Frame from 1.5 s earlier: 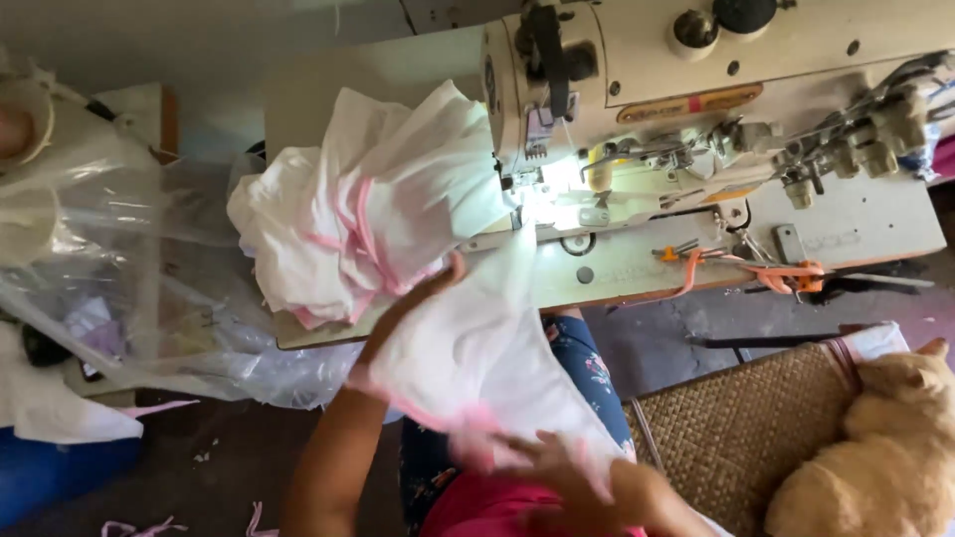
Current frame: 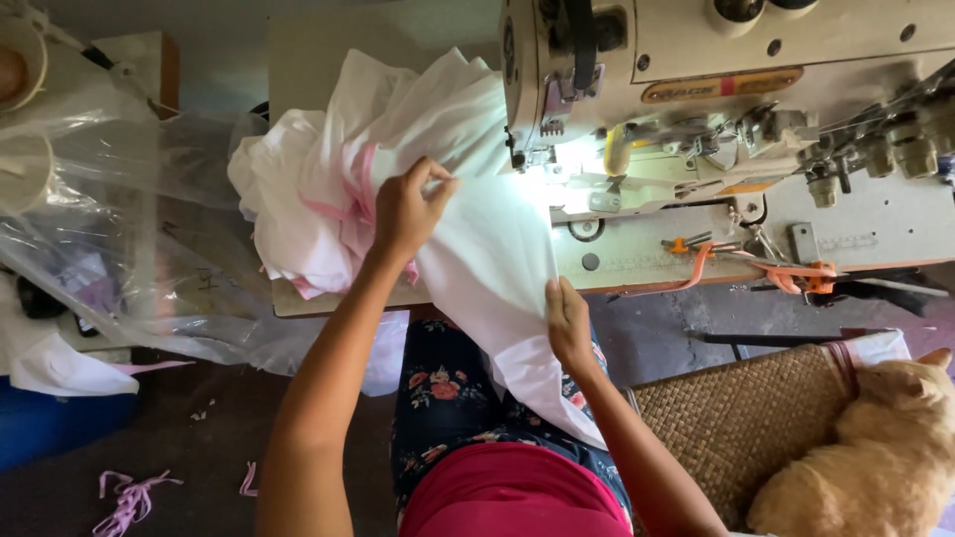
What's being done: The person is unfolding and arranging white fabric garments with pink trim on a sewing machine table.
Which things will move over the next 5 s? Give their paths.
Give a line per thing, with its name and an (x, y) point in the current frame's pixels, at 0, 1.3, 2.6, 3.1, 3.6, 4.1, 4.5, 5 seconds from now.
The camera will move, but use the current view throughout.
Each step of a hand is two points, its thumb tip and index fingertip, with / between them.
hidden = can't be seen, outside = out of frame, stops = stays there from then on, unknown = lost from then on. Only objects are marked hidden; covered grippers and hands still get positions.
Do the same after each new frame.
white garment with pink trim: (492, 276) (477, 256) (464, 215) (457, 207) (447, 159) (441, 142) stops
white garment with pink trim: hidden hidden hidden hidden (561, 382) (574, 367) (509, 307) (503, 307)
left hand: (457, 185)/(444, 182) (412, 232)/(403, 235) (426, 295)/(417, 283) (389, 222)/(384, 228) (379, 154)/(373, 161) (567, 275)/(559, 246) (451, 213)/(441, 212) (467, 213)/(453, 214)
right hand: (553, 286)/(542, 297) (548, 270)/(534, 293) (544, 246)/(528, 259) (554, 328)/(542, 368) (547, 258)/(533, 281) (591, 420)/(591, 422) (576, 297)/(578, 292) (570, 323)/(556, 331)

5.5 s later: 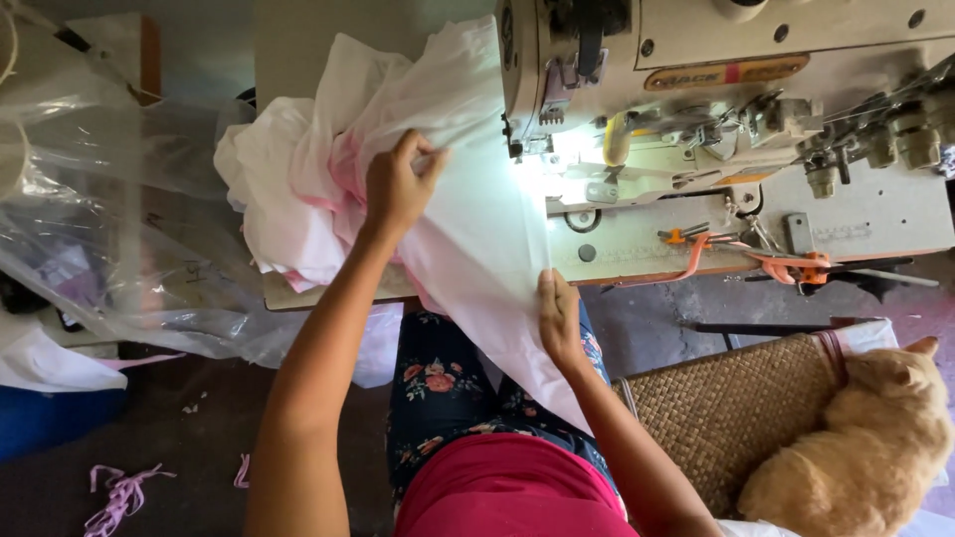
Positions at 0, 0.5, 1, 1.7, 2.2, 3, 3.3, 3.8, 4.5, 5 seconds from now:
white garment with pink trim: (485, 261) (462, 230) (466, 241) (463, 196) (459, 207) (437, 163) (436, 139) (416, 120) stops
white garment with pink trim: hidden hidden hidden hidden hidden hidden (568, 387) (582, 376) (526, 296) (515, 294)
left hand: (447, 156)/(429, 154) (429, 63)/(405, 68) (416, 265)/(393, 253) (373, 149)/(356, 135) (407, 280)/(399, 275) (362, 163)/(361, 168) (375, 131)/(356, 122) (561, 291)/(540, 242) (477, 242)/(452, 220) (479, 216)/(466, 203)
right hand: (547, 274)/(534, 297) (532, 260)/(529, 285) (540, 227)/(523, 245) (544, 245)/(527, 264) (546, 225)/(525, 235) (547, 282)/(533, 322) (548, 239)/(528, 270) (583, 408)/(579, 376) (553, 241)/(558, 241) (551, 244)/(555, 241)

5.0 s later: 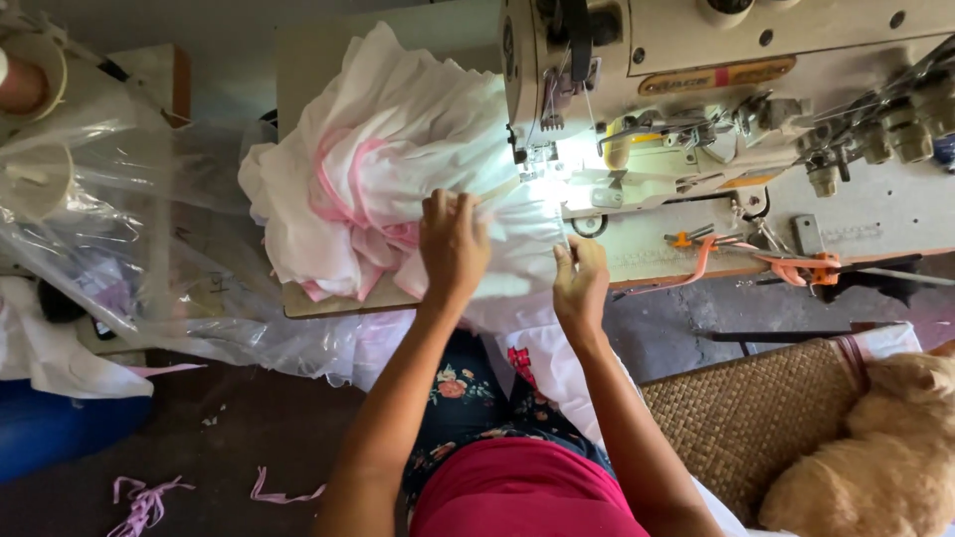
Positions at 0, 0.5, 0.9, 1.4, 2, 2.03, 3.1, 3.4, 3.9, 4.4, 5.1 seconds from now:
white garment with pink trim: (522, 298) (516, 279) (521, 296) (506, 259) (494, 214) (491, 216) (475, 172) (473, 193) (470, 182) (447, 113) (376, 172)
white garment with pink trim: hidden hidden hidden hidden hidden hidden hidden (628, 379) (628, 379) (601, 336) (600, 320)
left hand: (486, 223)/(473, 210) (480, 186)/(473, 194) (487, 200)/(472, 199) (480, 132)/(458, 135) (482, 235)/(433, 190) (487, 251)/(447, 212) (437, 171)/(399, 154) (448, 278)/(442, 269) (396, 213)/(395, 217) (380, 123)/(378, 132) (366, 199)/(314, 170)
right hand: (556, 249)/(559, 246) (560, 274)/(561, 284) (561, 298)/(550, 308) (551, 272)/(539, 293) (543, 227)/(528, 239) (544, 225)/(529, 239) (549, 230)/(536, 248) (549, 227)/(534, 242) (562, 296)/(542, 328) (549, 244)/(533, 284) (616, 341)/(616, 341)

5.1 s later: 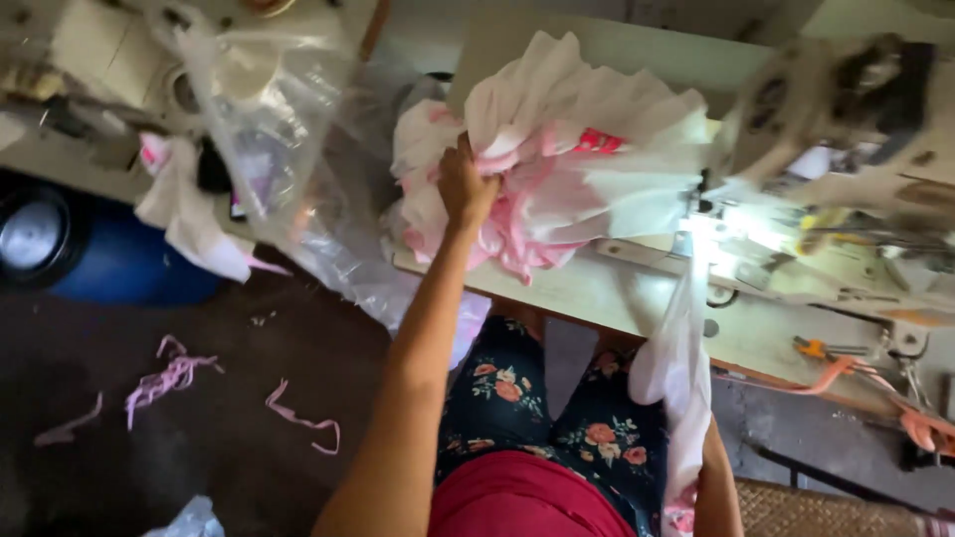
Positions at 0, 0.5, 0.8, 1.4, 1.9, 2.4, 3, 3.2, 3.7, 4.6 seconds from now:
pile of white garments with pink trim: (470, 179) (363, 159) (386, 203) hidden hidden hidden hidden hidden hidden hidden
white garment with pink trim: (604, 164) (583, 175) (583, 175) (583, 175) (583, 175) (583, 175) (583, 175) (583, 175) hidden hidden
white garment with pink trim: (679, 373) (779, 372) (640, 328) (637, 299) (631, 314) (635, 284) (642, 221) (625, 246) (631, 237) (652, 232)
left hand: (492, 177)/(457, 135) (365, 189)/(356, 190) (575, 253)/(577, 262) (593, 193)/(585, 203) (618, 207)/(603, 200) (631, 143)/(610, 138) (590, 280)/(558, 228) (520, 269)/(515, 257) (538, 181)/(535, 184) (528, 242)/(521, 247)
right hand: (687, 399)/(685, 399) (722, 421)/(720, 396) (559, 394)/(569, 355) (698, 332)/(683, 320) (660, 356)/(641, 367) (660, 310)/(644, 325) (680, 255)/(656, 270) (683, 266)/(659, 282) (664, 306)/(643, 323) (678, 344)/(643, 367)

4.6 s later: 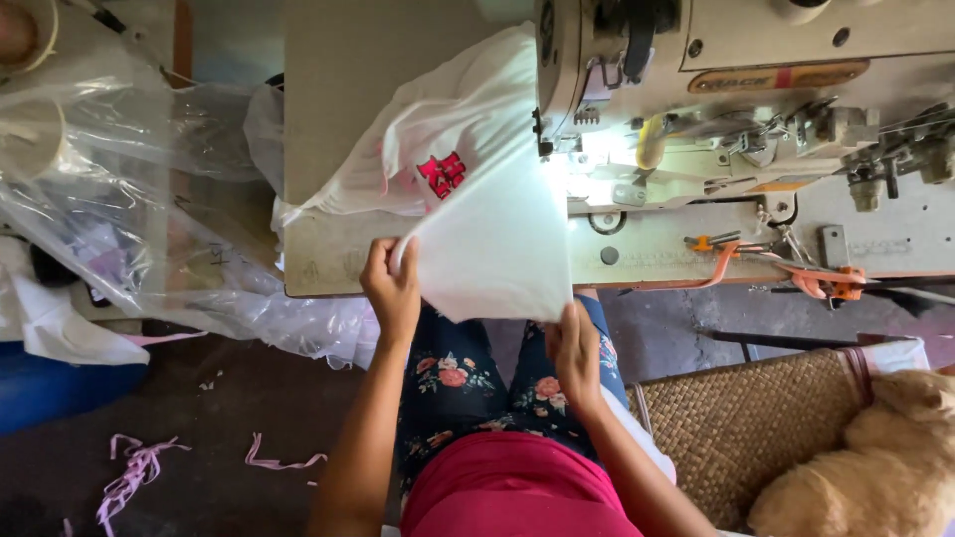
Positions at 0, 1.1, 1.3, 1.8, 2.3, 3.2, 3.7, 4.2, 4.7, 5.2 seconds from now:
white garment with pink trim: (485, 216) (456, 133) (454, 120) (454, 120) (454, 120) (454, 120) hidden hidden hidden hidden
white garment with pink trim: hidden (620, 364) (633, 343) (535, 292) (512, 294) (506, 278) (498, 253) (499, 235) (489, 238) (482, 206)
left hand: (411, 241)/(406, 248) (399, 147)/(350, 136) (529, 235)/(537, 238) (469, 206)/(461, 225) (454, 172)/(450, 185) (467, 163)/(451, 161) (463, 67)/(447, 81) (459, 267)/(445, 268) (424, 191)/(417, 207) (474, 232)/(400, 192)
right hand: (574, 304)/(549, 334) (608, 345)/(605, 341) (648, 366)/(650, 371) (607, 332)/(620, 307) (572, 243)/(568, 252) (566, 282)/(555, 294) (557, 245)/(554, 272) (560, 234)/(542, 249) (564, 277)/(549, 297) (564, 225)/(550, 242)

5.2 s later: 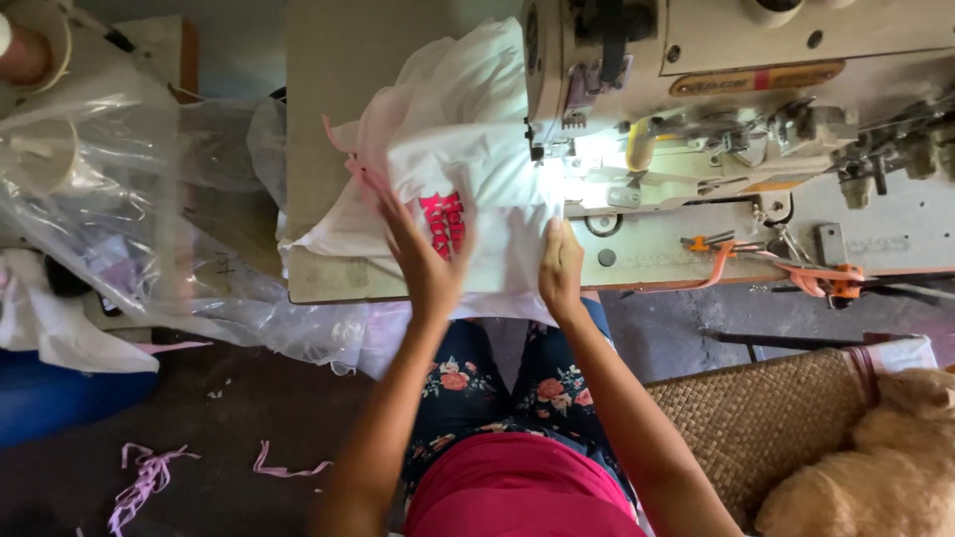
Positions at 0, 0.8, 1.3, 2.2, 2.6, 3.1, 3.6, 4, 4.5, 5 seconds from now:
white garment with pink trim: (477, 209) (478, 200) (475, 156) (445, 128) stops
white garment with pink trim: hidden hidden (592, 403) (537, 325) (508, 293) (518, 282) (518, 289) (503, 275) (494, 235) (492, 241)
left hand: (468, 234)/(394, 196) (399, 188)/(386, 188) (399, 107)/(384, 112) (465, 222)/(475, 209) (453, 195)/(456, 206) (483, 188)/(481, 195) (489, 190)/(475, 184) (485, 143)/(468, 140) (480, 228)/(430, 192) (409, 223)/(409, 240)
right hand: (558, 225)/(545, 242) (572, 337)/(557, 377) (560, 263)/(550, 302) (650, 431)/(642, 439) (567, 248)/(563, 250) (581, 294)/(576, 306) (571, 304)/(559, 317) (559, 269)/(554, 287) (552, 223)/(540, 227) (563, 288)/(549, 301)

